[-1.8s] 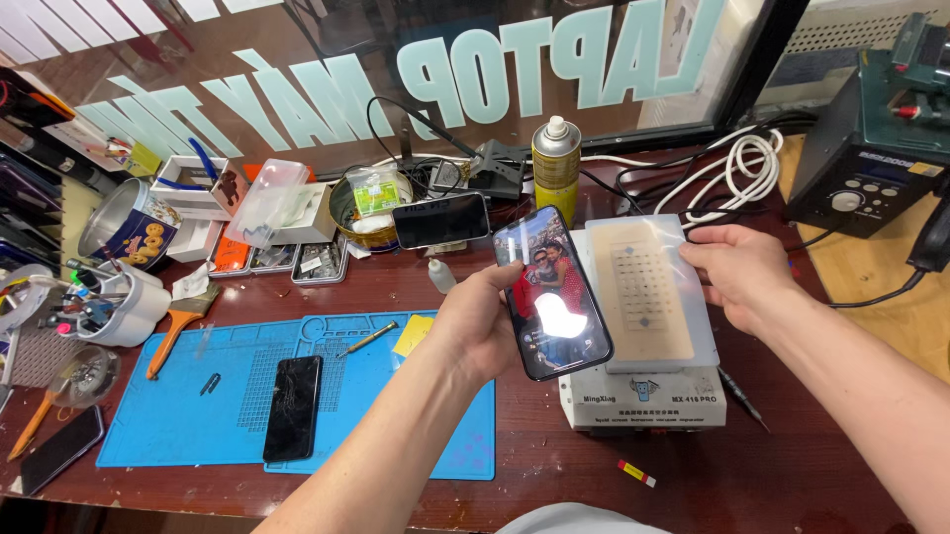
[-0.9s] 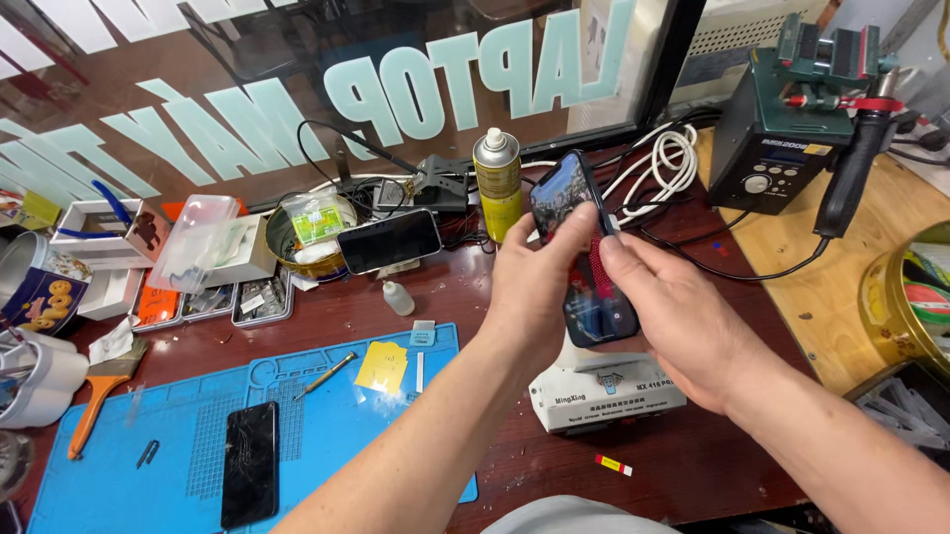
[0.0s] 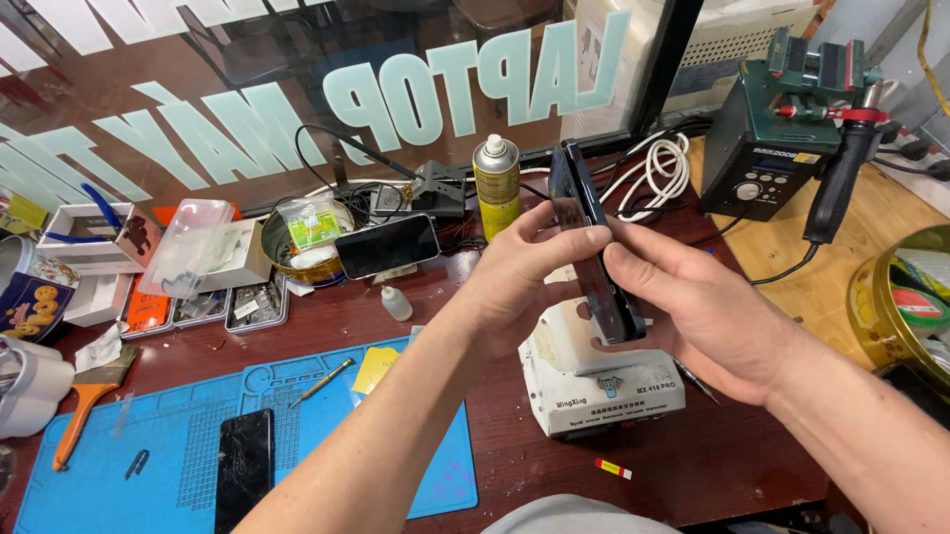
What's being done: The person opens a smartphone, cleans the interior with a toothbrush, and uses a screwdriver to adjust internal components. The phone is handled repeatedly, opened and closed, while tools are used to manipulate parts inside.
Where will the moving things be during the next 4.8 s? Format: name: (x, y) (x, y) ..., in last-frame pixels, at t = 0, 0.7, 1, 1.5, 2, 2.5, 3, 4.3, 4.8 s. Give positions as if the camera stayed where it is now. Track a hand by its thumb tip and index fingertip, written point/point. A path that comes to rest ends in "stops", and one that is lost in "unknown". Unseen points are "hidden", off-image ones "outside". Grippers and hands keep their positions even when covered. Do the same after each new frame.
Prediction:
black smartphone with detached screen: (597, 245) (616, 252) (607, 259) (607, 260) (598, 269) (598, 292) (595, 299) (620, 300) (622, 284)
left hand: (597, 234)/(594, 215) (547, 224)/(574, 233) (526, 227)/(566, 239) (501, 224)/(559, 231) (487, 217)/(559, 231) (511, 228)/(554, 261) (496, 231)/(546, 261) (561, 299)/(563, 286) (599, 351)/(582, 294)
right hand: (615, 250)/(573, 235) (661, 248)/(616, 243) (654, 266)/(616, 258) (658, 262)/(623, 256) (652, 278)/(620, 269) (636, 322)/(621, 308) (613, 351)/(618, 358) (651, 222)/(633, 221) (651, 264)/(642, 246)

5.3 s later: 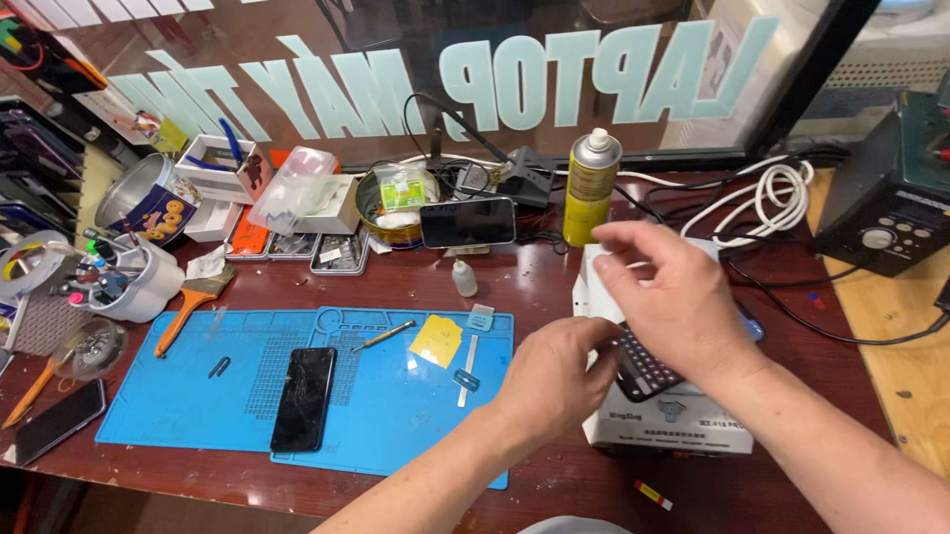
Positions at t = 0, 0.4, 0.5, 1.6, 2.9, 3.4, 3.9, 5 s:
black smartphone with detached screen: (653, 360) (653, 360) (653, 360) (653, 360) (578, 320) (606, 312) (633, 315) (638, 320)
white and purple toothbrush: hidden hidden hidden (513, 252) (679, 314) (697, 311) (725, 314) (720, 274)
left hand: (620, 355)/(621, 339) (583, 286)/(594, 276) (561, 273)/(563, 263) (474, 175)/(472, 161) (557, 383)/(545, 308) (576, 368)/(571, 301) (598, 374)/(591, 311) (607, 378)/(599, 308)
right hand: (604, 263)/(600, 236) (574, 260)/(548, 274) (552, 262)/(533, 260) (538, 253)/(541, 198) (664, 294)/(651, 290) (679, 289)/(671, 287) (710, 292)/(694, 284) (678, 259)/(677, 258)

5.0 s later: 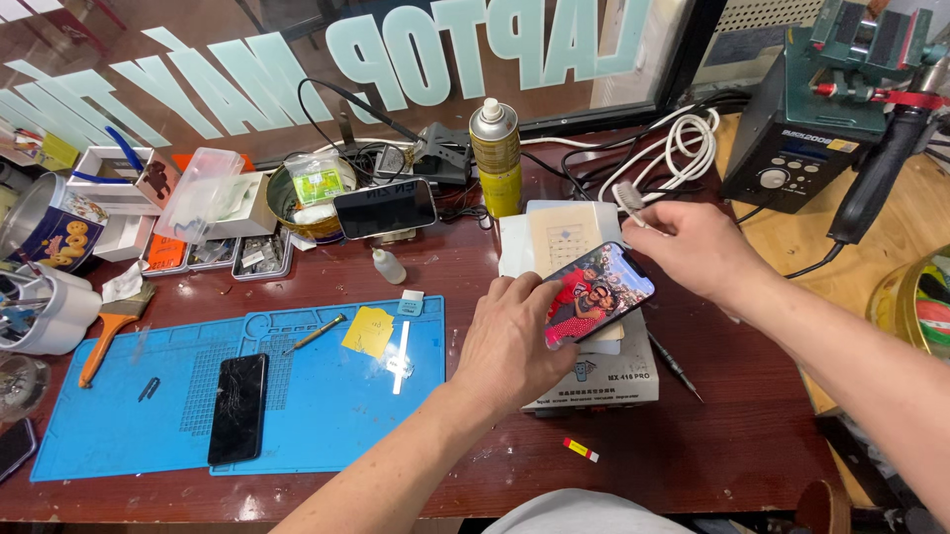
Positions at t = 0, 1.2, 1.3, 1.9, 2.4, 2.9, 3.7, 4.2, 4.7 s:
white and purple toothbrush: (671, 245) (661, 240) (653, 233) (662, 239) (715, 226) (691, 268) (696, 246) (709, 250) (713, 255)
left hand: (565, 351)/(556, 283) (566, 350)/(554, 273) (567, 351)/(555, 275) (567, 352)/(553, 277) (572, 312)/(555, 286) (586, 349)/(554, 286) (579, 313)/(555, 289) (568, 333)/(542, 290) (570, 337)/(543, 295)
right hand: (631, 232)/(631, 231) (605, 235)/(607, 243) (614, 246)/(618, 241) (610, 236)/(615, 246) (686, 190)/(667, 209) (664, 246)/(650, 257) (653, 243)/(653, 240) (650, 253)/(653, 248) (659, 254)/(659, 247)

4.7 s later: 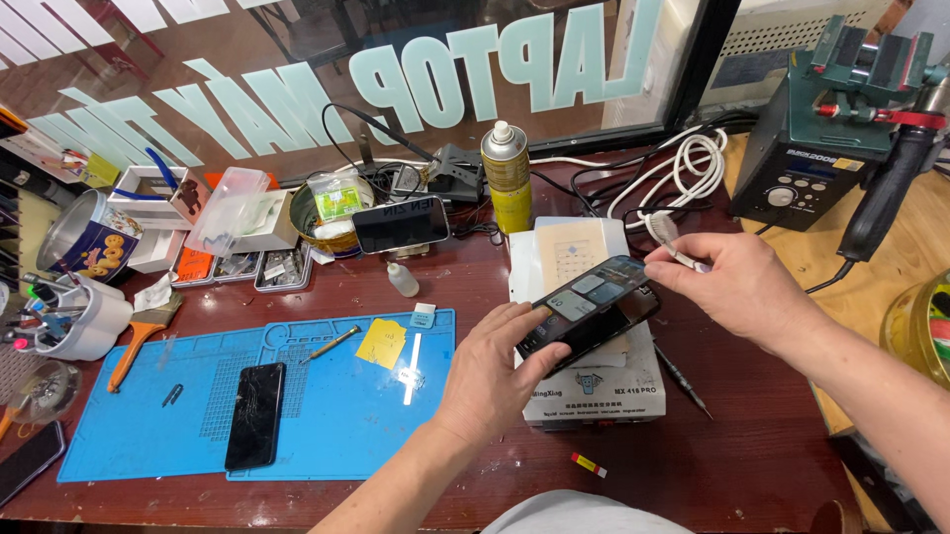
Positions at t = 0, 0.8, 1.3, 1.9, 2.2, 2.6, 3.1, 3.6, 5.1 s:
black smartphone with detached screen: (589, 313) (564, 293) (560, 298) (561, 300) (561, 303) (563, 300) (553, 307) (561, 302) (561, 296)
white and purple toothbrush: (708, 273) (689, 248) (622, 257) (607, 213) (601, 236) (612, 219) (574, 260) (597, 228) (666, 236)
left hand: (565, 352)/(541, 311) (503, 274)/(516, 263) (506, 292)/(508, 264) (504, 292)/(507, 264) (496, 284)/(510, 262) (470, 250)/(515, 253) (441, 248)/(512, 256) (439, 247)/(512, 257) (504, 276)/(508, 262)
right hand: (655, 272)/(656, 265) (667, 249)/(659, 243) (586, 276)/(585, 262) (565, 219)/(569, 209) (564, 247)/(565, 235) (569, 226)/(571, 217) (544, 285)/(544, 273) (549, 237)/(554, 229) (639, 225)/(643, 218)

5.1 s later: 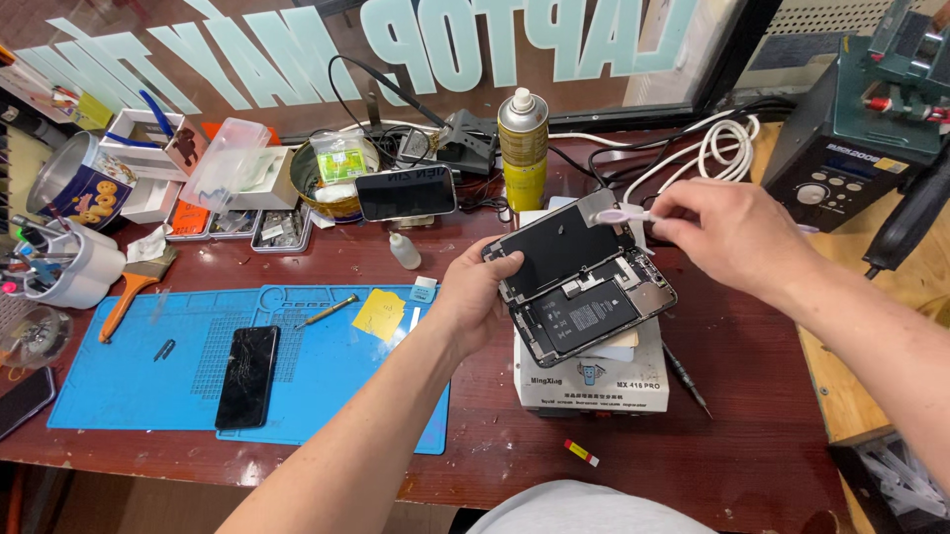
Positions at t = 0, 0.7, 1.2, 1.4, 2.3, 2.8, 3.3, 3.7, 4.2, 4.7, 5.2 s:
white and purple toothbrush: (701, 223) (729, 207) (741, 205) (703, 233) (651, 230) (709, 203) (617, 237) (703, 217) (721, 282) (697, 350) (669, 382)
right hand: (672, 209)/(676, 201) (693, 221)/(699, 208) (698, 211)/(706, 203) (664, 223)/(671, 213) (618, 226)/(622, 213) (655, 194)/(663, 189) (577, 237)/(582, 230) (662, 214)/(666, 205) (693, 279)/(701, 265) (676, 361)/(673, 343) (657, 388)/(647, 375)

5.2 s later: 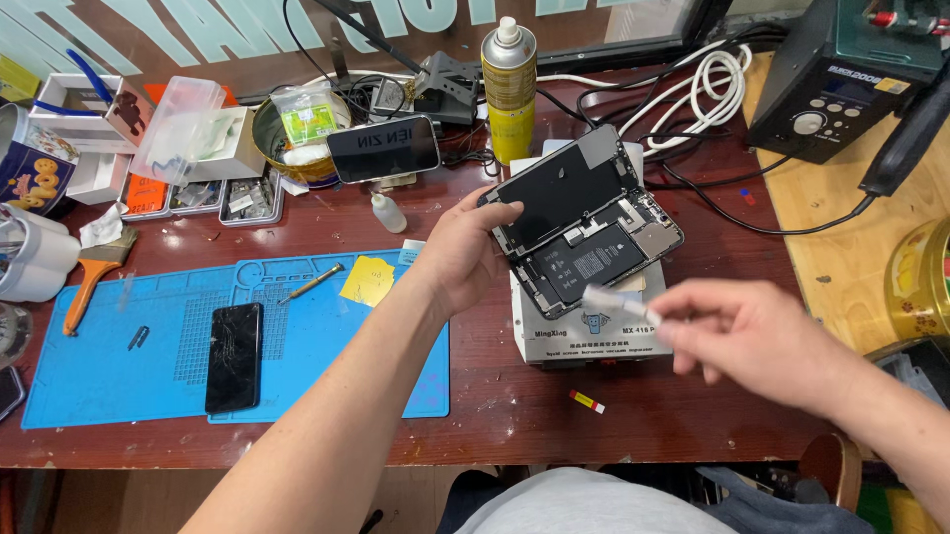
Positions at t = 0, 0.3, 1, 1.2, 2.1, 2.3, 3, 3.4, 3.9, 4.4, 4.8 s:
white and purple toothbrush: (675, 320) (657, 341) (672, 319) (705, 288) (716, 371) (686, 319) (640, 305) (637, 291) (640, 291) (609, 315) (615, 307)
left hand: (517, 207)/(526, 187) (508, 185)/(531, 185) (481, 164)/(533, 174) (484, 164)/(532, 171) (485, 164)/(534, 175) (487, 165)/(535, 178) (490, 162)/(534, 173) (521, 201)/(534, 183) (521, 212)/(531, 187) stops
right hand: (664, 327)/(653, 316) (639, 339)/(628, 323) (645, 325)/(642, 315) (692, 288)/(693, 271) (668, 350)/(657, 338) (661, 316)/(649, 304) (612, 304)/(596, 267) (619, 295)/(593, 256) (622, 302)/(593, 259) (595, 317)/(554, 278) (597, 320)/(560, 277)

